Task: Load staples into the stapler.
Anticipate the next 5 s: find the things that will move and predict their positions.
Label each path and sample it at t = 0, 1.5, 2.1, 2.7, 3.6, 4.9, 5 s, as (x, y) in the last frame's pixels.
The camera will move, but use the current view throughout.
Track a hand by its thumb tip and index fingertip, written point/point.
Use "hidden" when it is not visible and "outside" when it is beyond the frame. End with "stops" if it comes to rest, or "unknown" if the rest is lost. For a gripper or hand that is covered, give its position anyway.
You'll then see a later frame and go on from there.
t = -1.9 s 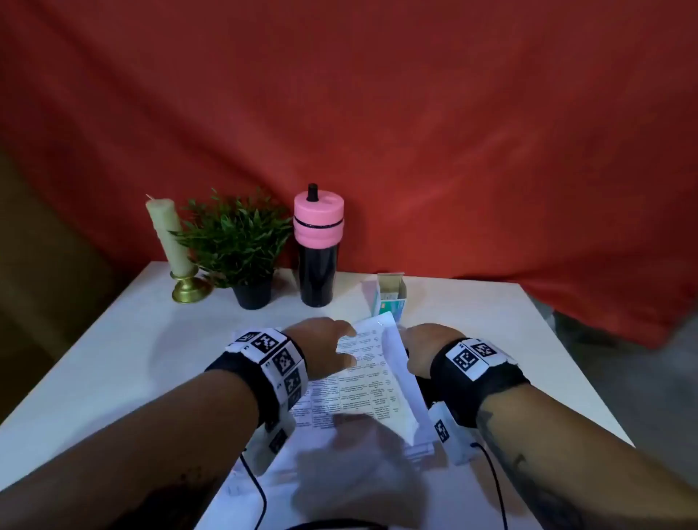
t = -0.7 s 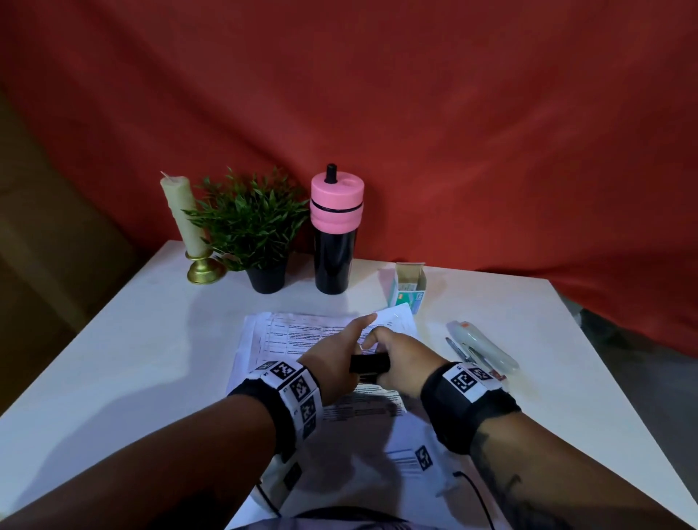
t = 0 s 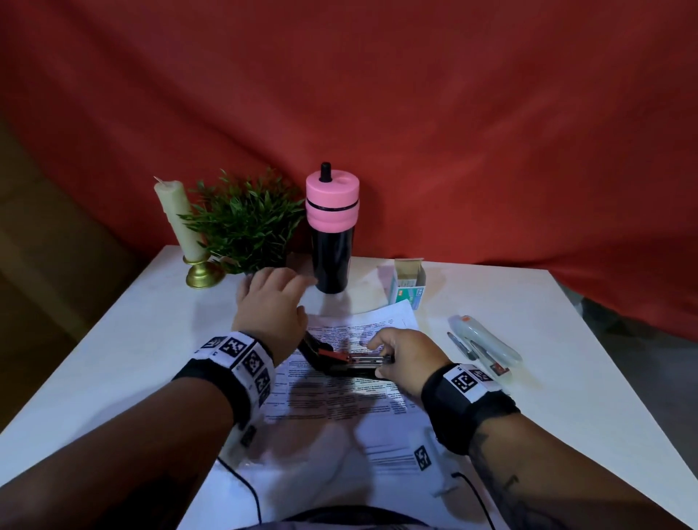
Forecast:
black stapler: (344, 361) (343, 341) stops
strip of staples: hidden hidden hidden hidden (404, 276) (359, 330) (358, 331)
left hand: (297, 306)/(311, 277) (334, 342)/(351, 323) (333, 342)/(351, 323) (333, 341)/(351, 322) (335, 340)/(350, 321) (330, 345)/(353, 326) (328, 345)/(353, 326)
right hand: (378, 371)/(368, 347) (412, 293)/(404, 290) (410, 292)/(408, 293) (416, 296)/(410, 300) (406, 279)/(400, 274) (362, 332)/(358, 327) (362, 332)/(359, 327)

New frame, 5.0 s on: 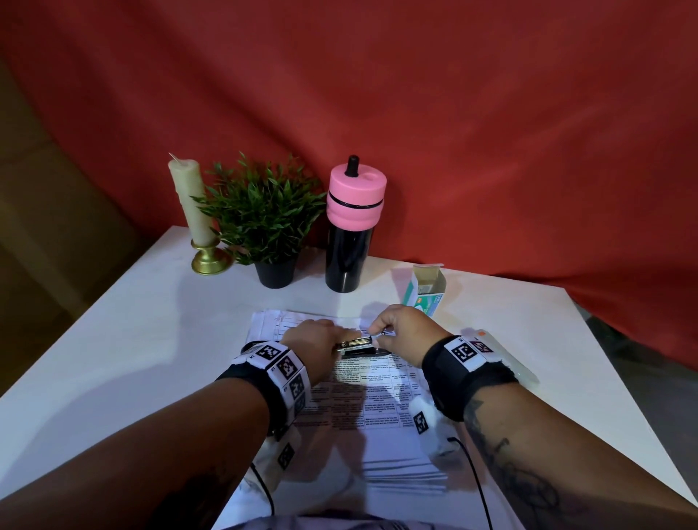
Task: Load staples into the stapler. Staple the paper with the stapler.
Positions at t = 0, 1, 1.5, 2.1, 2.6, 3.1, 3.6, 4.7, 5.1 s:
black stapler: (356, 349) (351, 349) (379, 343) (353, 341) (363, 322) (372, 331) (425, 206) (457, 218) (574, 190)
printed paper sheets: (351, 391) (351, 391) (351, 391) (339, 388) (333, 379) (341, 392) (361, 361) (381, 344) (426, 244)
left hand: (337, 349)/(364, 330) (309, 324)/(309, 326) (351, 352)/(357, 342) (293, 329)/(274, 302) (285, 316)/(283, 296) (329, 339)/(316, 336) (356, 294)/(358, 291) (417, 282)/(402, 267) (390, 215)/(391, 225)
right hand: (374, 338)/(370, 333) (386, 345)/(377, 328) (365, 361)/(367, 321) (360, 354)/(365, 328) (361, 334)/(371, 319) (365, 335)/(371, 328) (401, 211)/(399, 213) (410, 214)/(434, 234) (532, 172)/(498, 194)

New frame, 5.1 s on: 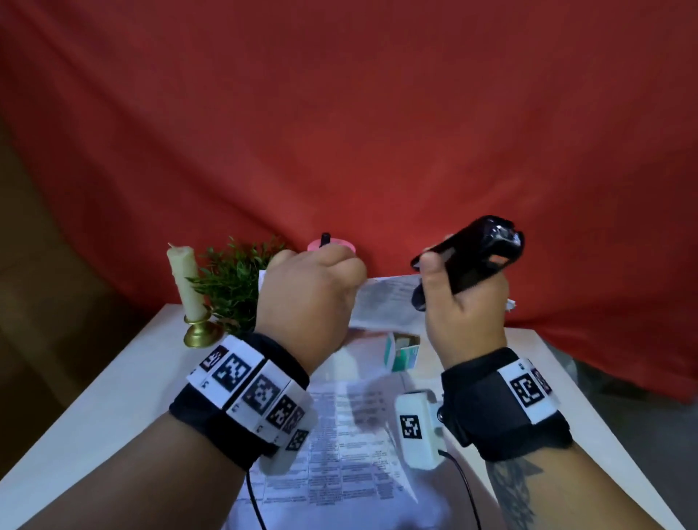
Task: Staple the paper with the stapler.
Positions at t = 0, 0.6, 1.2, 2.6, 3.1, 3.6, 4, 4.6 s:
black stapler: (471, 257) (454, 289) (447, 214) (454, 291) (471, 220) (431, 217) (446, 213) (453, 261)
printed paper sheets: (384, 303) (381, 239) (388, 346) (384, 210) (385, 273) (382, 334) (383, 335) (387, 243)
left hand: (350, 283)/(352, 291) (343, 255)/(348, 266) (384, 273)/(374, 265) (369, 234)/(354, 245) (354, 257)/(355, 255) (392, 258)/(384, 255) (401, 260)/(388, 261) (354, 245)/(348, 256)
right hand: (433, 250)/(428, 261) (391, 278)/(440, 242) (426, 212)/(427, 241) (378, 276)/(444, 238) (426, 223)/(429, 220) (410, 211)/(413, 230) (407, 213)/(425, 225) (379, 270)/(432, 227)

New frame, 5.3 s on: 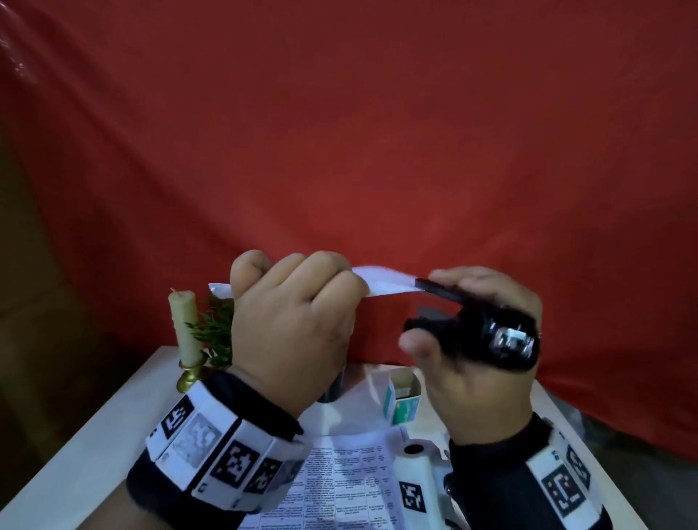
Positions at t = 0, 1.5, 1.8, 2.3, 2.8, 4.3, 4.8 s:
black stapler: (480, 330) (470, 297) (468, 292) (491, 283) (483, 288) (526, 297) (486, 382)
printed paper sheets: (380, 281) (419, 412) (418, 412) (422, 412) (428, 418) (410, 319) (397, 487)
left hand: (341, 280)/(349, 294) (431, 370)/(391, 346) (426, 363)/(387, 361) (445, 360)/(392, 347) (434, 364)/(407, 362) (378, 302)/(378, 309) (390, 416)/(399, 421)
right hand: (410, 330)/(467, 271) (441, 290)/(445, 288) (441, 285)/(446, 279) (478, 262)/(471, 270) (451, 273)/(454, 297) (484, 281)/(474, 262) (452, 358)/(472, 368)

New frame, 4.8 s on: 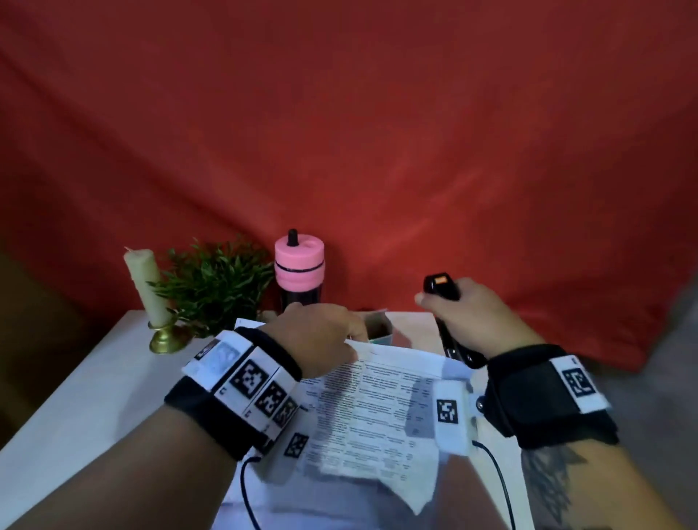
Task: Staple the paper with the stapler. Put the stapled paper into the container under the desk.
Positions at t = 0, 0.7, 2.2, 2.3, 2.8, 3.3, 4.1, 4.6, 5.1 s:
black stapler: (450, 315) (447, 446) (426, 424) stops
printed paper sheets: (365, 410) (359, 425) outside outside outside outside outside outside outside
left hand: (358, 349)/(366, 353) (349, 356)/(361, 351) (629, 474)/(617, 439) (683, 525)/(689, 485) outside outside outside outside outside
right hand: (416, 292)/(435, 301) (411, 387)/(418, 404) outside outside outside outside outside unknown

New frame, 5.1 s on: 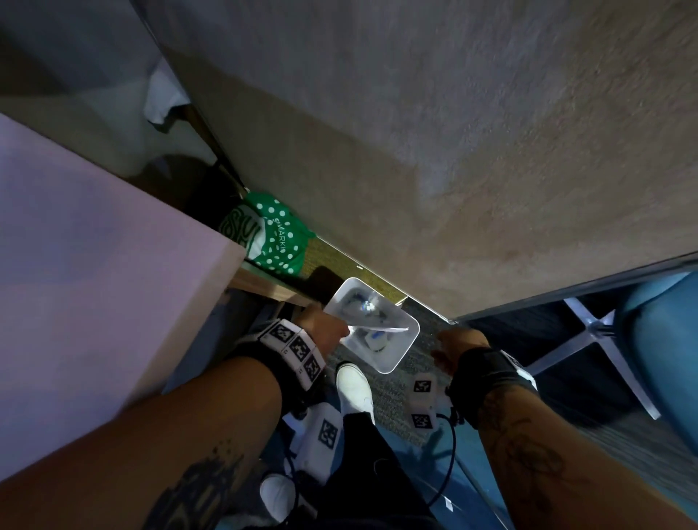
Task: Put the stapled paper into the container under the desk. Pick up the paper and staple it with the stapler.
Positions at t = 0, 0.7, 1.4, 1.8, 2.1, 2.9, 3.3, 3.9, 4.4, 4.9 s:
printed paper sheets: (373, 329) (346, 388) hidden hidden hidden hidden hidden hidden hidden hidden
left hand: (346, 328)/(329, 314) (322, 139)/(319, 62) unknown
right hand: (439, 333)/(443, 331) (320, 117)/(317, 106) unknown

